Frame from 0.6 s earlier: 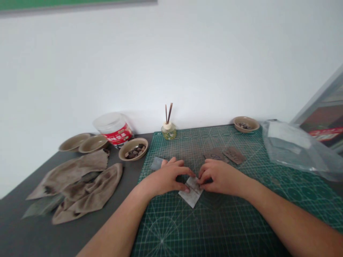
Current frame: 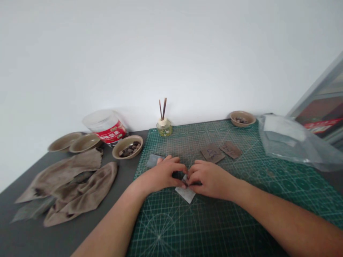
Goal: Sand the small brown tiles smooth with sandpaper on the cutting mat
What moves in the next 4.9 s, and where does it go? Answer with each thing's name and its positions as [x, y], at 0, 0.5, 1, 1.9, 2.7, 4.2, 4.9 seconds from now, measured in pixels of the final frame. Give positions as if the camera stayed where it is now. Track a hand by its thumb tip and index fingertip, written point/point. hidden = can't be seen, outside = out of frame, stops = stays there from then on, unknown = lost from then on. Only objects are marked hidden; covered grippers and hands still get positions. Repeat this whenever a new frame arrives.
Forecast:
gray sandpaper square: [187, 191] [188, 189] [187, 190] [187, 188] [186, 190] [188, 186] [177, 156]
small dark brown tile: [194, 183] [199, 175] [195, 180] [198, 176] [194, 185] [207, 179] [208, 179]
left hand: [186, 188]/[187, 178] [186, 189]/[189, 176] [185, 188]/[187, 178] [186, 188]/[189, 176] [185, 188]/[187, 177] [185, 188]/[190, 172] [178, 161]/[175, 153]
right hand: [192, 188]/[191, 188] [194, 184]/[193, 184] [191, 186]/[191, 185] [194, 184]/[195, 183] [192, 188]/[193, 187] [211, 190]/[204, 187] [212, 192]/[205, 187]

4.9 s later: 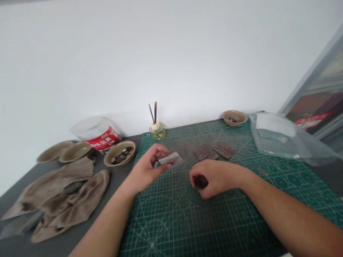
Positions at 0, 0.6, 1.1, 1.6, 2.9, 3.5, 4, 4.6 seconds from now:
gray sandpaper square: [170, 160] [163, 160] [167, 160] stops
gray sandpaper square: hidden hidden hidden hidden hidden [220, 217] [215, 218] [213, 214]
small dark brown tile: [200, 182] [200, 182] [200, 182] [200, 184] [225, 205] [229, 188] [224, 200] [223, 209]
left hand: [169, 166]/[167, 158] [166, 167]/[165, 157] [154, 157]/[155, 156] [165, 160]/[163, 152] unknown
right hand: [205, 195]/[198, 191] [204, 194]/[199, 190] [203, 197]/[198, 190] [203, 197]/[198, 191] [224, 220]/[218, 212] [220, 198]/[216, 184] [219, 210]/[212, 200] [217, 217]/[217, 215]

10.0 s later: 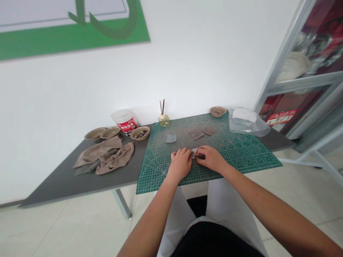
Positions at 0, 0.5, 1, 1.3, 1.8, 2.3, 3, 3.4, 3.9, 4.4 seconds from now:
left hand: [191, 157]/[194, 155] [190, 157]/[191, 157] [190, 156]/[191, 157] [191, 157]/[191, 158] [188, 157]/[192, 157] [187, 158]/[191, 157] [182, 161]/[190, 155] [185, 159]/[189, 153] stops

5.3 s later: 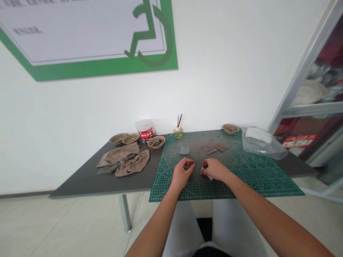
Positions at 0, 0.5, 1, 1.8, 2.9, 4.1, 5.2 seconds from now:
gray sandpaper square: [207, 173] [208, 153] [204, 137] [199, 144] [197, 143] [197, 142] [195, 145]
small dark brown tile: [188, 166] [191, 165] [192, 144] stops
left hand: [194, 165]/[194, 164] [196, 166]/[197, 165] [197, 145]/[197, 145] [194, 146]/[194, 146] [195, 147]/[194, 148] [195, 147]/[195, 147] [195, 148]/[193, 150]
right hand: [201, 171]/[204, 168] [207, 155]/[207, 153] [202, 138]/[202, 139] [197, 146]/[197, 145] [198, 145]/[196, 144] [198, 144]/[197, 143] [198, 148]/[193, 143]

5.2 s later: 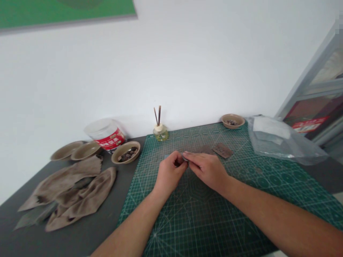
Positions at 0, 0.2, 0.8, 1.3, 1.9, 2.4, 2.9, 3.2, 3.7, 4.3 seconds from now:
gray sandpaper square: [185, 158] [185, 156] [187, 155] [194, 154] [186, 155] [187, 154] [189, 153] [188, 156] [190, 152] [202, 188]
small dark brown tile: [181, 159] [181, 158] [181, 155] [185, 155] [181, 157] [181, 154] [179, 153] [180, 154] [174, 149] [172, 153]
left hand: [185, 162]/[182, 167] [184, 163]/[181, 167] [185, 159]/[182, 164] [187, 158]/[184, 152] [185, 160]/[183, 164] [185, 159]/[183, 161] [183, 155]/[178, 157] [186, 157]/[179, 159] [179, 153]/[174, 155] [179, 157]/[176, 154]
right hand: [191, 163]/[182, 156] [190, 163]/[180, 156] [193, 161]/[185, 154] [196, 155]/[198, 156] [192, 163]/[182, 155] [191, 162]/[182, 153] [193, 158]/[185, 150] [192, 160]/[184, 151] [194, 158]/[186, 150] [204, 184]/[203, 168]

